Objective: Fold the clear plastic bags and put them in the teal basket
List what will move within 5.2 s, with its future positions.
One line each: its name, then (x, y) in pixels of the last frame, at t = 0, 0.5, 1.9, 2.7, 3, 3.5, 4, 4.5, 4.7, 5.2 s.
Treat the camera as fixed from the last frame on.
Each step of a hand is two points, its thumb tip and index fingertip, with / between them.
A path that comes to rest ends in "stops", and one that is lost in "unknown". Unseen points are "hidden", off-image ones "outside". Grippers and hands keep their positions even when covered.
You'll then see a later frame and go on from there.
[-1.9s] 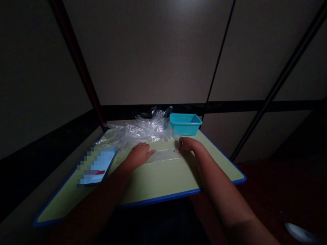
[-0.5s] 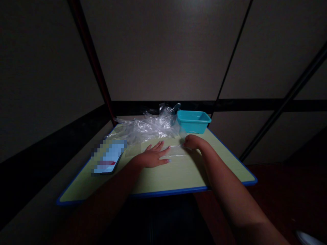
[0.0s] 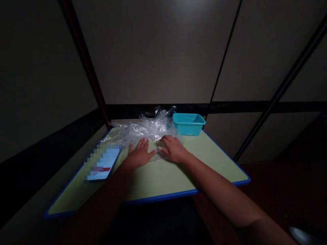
left hand: (155, 150)/(148, 139) (157, 159)/(153, 148) (161, 158)/(155, 147) (157, 156)/(153, 146) (165, 150)/(158, 142) (158, 157)/(150, 150) (153, 160)/(145, 151) (165, 165)/(156, 153) (156, 172)/(150, 160) (168, 167)/(159, 154)
right hand: (160, 149)/(160, 141) (156, 158)/(154, 146) (173, 159)/(172, 147) (152, 163)/(147, 150) (155, 161)/(148, 149) (156, 159)/(150, 150) (155, 159)/(150, 150) (155, 158)/(150, 150) (155, 155)/(150, 150) (156, 151)/(151, 147)

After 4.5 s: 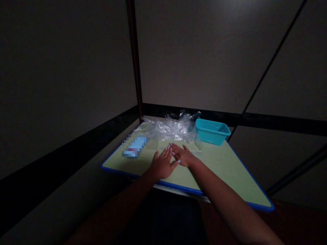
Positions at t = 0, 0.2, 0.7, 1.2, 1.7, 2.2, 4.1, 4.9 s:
left hand: (178, 161)/(173, 150) (170, 164)/(167, 154) (181, 163)/(176, 151) (178, 164)/(178, 155) (164, 163)/(158, 154) (174, 154)/(167, 145) (168, 139)/(169, 141) (170, 138)/(170, 143)
right hand: (172, 153)/(168, 146) (172, 151)/(169, 146) (174, 148)/(170, 143) (175, 146)/(171, 143) unknown

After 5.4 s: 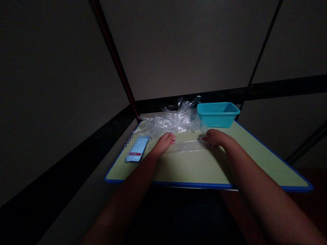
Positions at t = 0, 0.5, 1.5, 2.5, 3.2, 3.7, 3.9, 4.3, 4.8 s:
clear plastic bag: (184, 146) (185, 146) (185, 146) (184, 143) (179, 142) (175, 142) stops
left hand: (172, 133)/(175, 138) (173, 133)/(175, 138) (174, 134)/(178, 141) (182, 145)/(186, 148) (172, 129)/(181, 141) (165, 127)/(177, 135) stops
right hand: (200, 139)/(206, 143) (203, 140)/(207, 142) (201, 134)/(200, 130) (191, 126)/(191, 121) (181, 137)/(178, 128) (181, 139)/(180, 134) (184, 139)/(181, 136) (183, 140)/(180, 137) (181, 140)/(179, 139)

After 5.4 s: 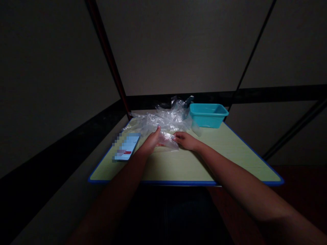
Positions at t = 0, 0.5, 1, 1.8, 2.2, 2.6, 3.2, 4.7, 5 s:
left hand: (160, 125)/(167, 133) (165, 133)/(165, 137) (164, 131)/(163, 137) (163, 129)/(162, 135) (160, 130)/(158, 139) (160, 136)/(158, 141) (158, 132)/(157, 132) (157, 130)/(164, 132) (146, 124)/(157, 130)
right hand: (172, 139)/(174, 141) (171, 139)/(175, 141) (173, 137)/(175, 141) (172, 136)/(173, 140) (174, 138)/(170, 140) (176, 139)/(172, 138) stops

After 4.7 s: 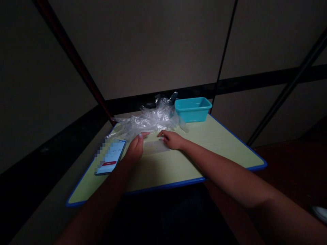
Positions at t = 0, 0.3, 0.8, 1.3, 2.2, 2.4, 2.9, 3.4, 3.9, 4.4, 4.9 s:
left hand: (141, 133)/(150, 134) (129, 129)/(143, 133) (145, 141)/(142, 143) (144, 141)/(143, 145) (149, 142)/(145, 142) (149, 145)/(147, 142) (146, 144)/(145, 142) (169, 153)/(165, 136) (164, 151)/(158, 142) (163, 152)/(161, 142) (158, 146)/(158, 137)
right hand: (163, 139)/(158, 137) (164, 139)/(158, 137) (164, 140)/(158, 137) (164, 139)/(159, 138) (165, 140)/(159, 138) (167, 141)/(159, 138) (164, 142)/(159, 138) (162, 142)/(159, 139) (166, 142)/(160, 138) (165, 142)/(160, 138) (166, 153)/(156, 145)

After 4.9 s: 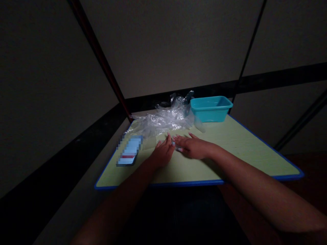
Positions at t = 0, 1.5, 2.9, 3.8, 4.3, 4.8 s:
left hand: (173, 144)/(173, 135) (173, 143)/(168, 136) (192, 144)/(182, 136) (174, 147)/(169, 139) (181, 138)/(180, 130) (177, 139)/(170, 133)
right hand: (181, 151)/(171, 143) (178, 150)/(173, 138) (183, 148)/(176, 134) (177, 150)/(177, 133) (177, 148)/(174, 136) (178, 146)/(175, 135)

